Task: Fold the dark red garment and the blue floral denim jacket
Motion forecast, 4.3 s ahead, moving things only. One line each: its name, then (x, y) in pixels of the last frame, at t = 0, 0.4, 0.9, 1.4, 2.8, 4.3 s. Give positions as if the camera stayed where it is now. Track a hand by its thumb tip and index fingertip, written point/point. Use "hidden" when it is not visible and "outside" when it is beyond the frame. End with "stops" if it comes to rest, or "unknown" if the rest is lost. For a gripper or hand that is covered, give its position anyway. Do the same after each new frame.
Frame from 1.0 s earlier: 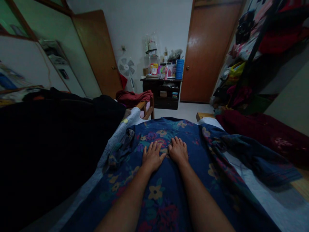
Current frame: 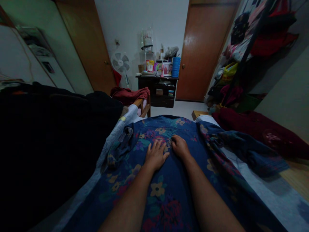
left hand: (169, 153)/(166, 143) (157, 146)/(158, 140) (155, 146)/(158, 140) (161, 146)/(157, 139) (182, 159)/(182, 152) (171, 193)/(172, 178)
right hand: (173, 141)/(171, 137) (162, 151)/(164, 139) (157, 176)/(152, 163) (173, 167)/(171, 160) (187, 162)/(190, 154) (187, 179)/(187, 166)

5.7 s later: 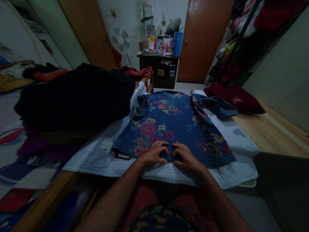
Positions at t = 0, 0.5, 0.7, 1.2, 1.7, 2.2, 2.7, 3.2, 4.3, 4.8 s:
left hand: (166, 163)/(169, 156) (166, 160)/(167, 159) (166, 159)/(167, 160) (165, 162)/(169, 161) (177, 163)/(179, 160) (176, 164)/(178, 164) (185, 164)/(186, 161) (187, 162)/(187, 163) (188, 165)/(187, 161) (188, 164)/(187, 159)
right hand: (176, 162)/(173, 158) (176, 158)/(173, 160) (176, 160)/(174, 161) (182, 163)/(178, 162) (188, 162)/(186, 162) (190, 164)/(186, 163) (194, 162)/(190, 159) (194, 161)/(191, 161) (196, 160)/(194, 160) (199, 164)/(192, 159)

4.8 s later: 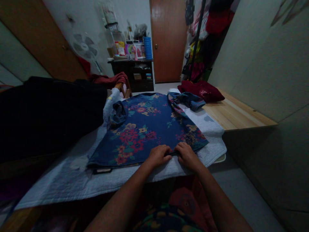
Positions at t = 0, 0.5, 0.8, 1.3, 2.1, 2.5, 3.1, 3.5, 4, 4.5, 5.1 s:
left hand: (171, 158)/(170, 154) (171, 157)/(170, 151) (166, 157)/(171, 152) (169, 157)/(171, 156) (171, 158)/(172, 155) (171, 159)/(175, 157) (175, 158)/(177, 158) (179, 156)/(181, 155) (184, 157)/(187, 154) (187, 155)/(188, 154) (180, 151)/(184, 154)
right hand: (180, 155)/(174, 153) (179, 150)/(174, 148) (179, 151)/(174, 149) (175, 155)/(172, 154) (180, 155)/(177, 157) (184, 155)/(181, 155) (196, 149)/(191, 150) (196, 151)/(193, 152) (205, 146)/(201, 137) (209, 146)/(204, 145) (185, 146)/(176, 139)

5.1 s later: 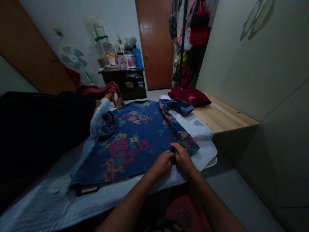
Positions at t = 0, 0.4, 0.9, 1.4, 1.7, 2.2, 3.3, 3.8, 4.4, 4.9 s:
left hand: (172, 159)/(176, 161) (149, 159)/(151, 154) (145, 162)/(141, 151) (114, 178)/(117, 178) (108, 184)/(116, 177) (116, 179)/(119, 178) (122, 183)/(123, 182) (120, 171)/(119, 172) (124, 167)/(124, 162) (120, 170)/(121, 164)
right hand: (176, 152)/(168, 147) (171, 154)/(168, 154) (153, 153)/(150, 148) stops

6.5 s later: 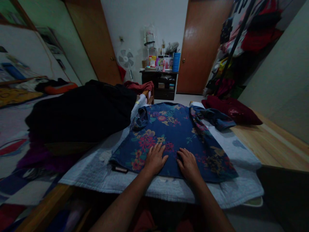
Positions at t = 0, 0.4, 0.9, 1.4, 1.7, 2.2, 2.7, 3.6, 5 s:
left hand: (167, 156)/(165, 147) (166, 156)/(165, 146) (168, 150)/(166, 146) (178, 135)/(176, 132) (176, 129)/(175, 127) (178, 130)/(176, 125) (178, 130)/(177, 125) (177, 130)/(177, 126) (193, 129)/(195, 126)
right hand: (179, 159)/(177, 152) (180, 160)/(177, 152) (186, 158)/(185, 149) (184, 142)/(182, 138) (184, 142)/(183, 138) (185, 141)/(186, 136) (203, 131)/(206, 129) (188, 153)/(187, 141) (188, 155)/(191, 152)

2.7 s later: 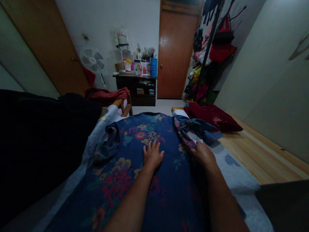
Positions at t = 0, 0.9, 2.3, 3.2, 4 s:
left hand: (163, 151)/(160, 143) (162, 152)/(161, 145) (180, 146)/(182, 141) (159, 145)/(162, 137) (159, 152)/(162, 145)
right hand: (192, 149)/(195, 146) (179, 192)/(176, 169) (179, 195)/(183, 185) (166, 202)/(162, 194) (164, 206)/(157, 197)

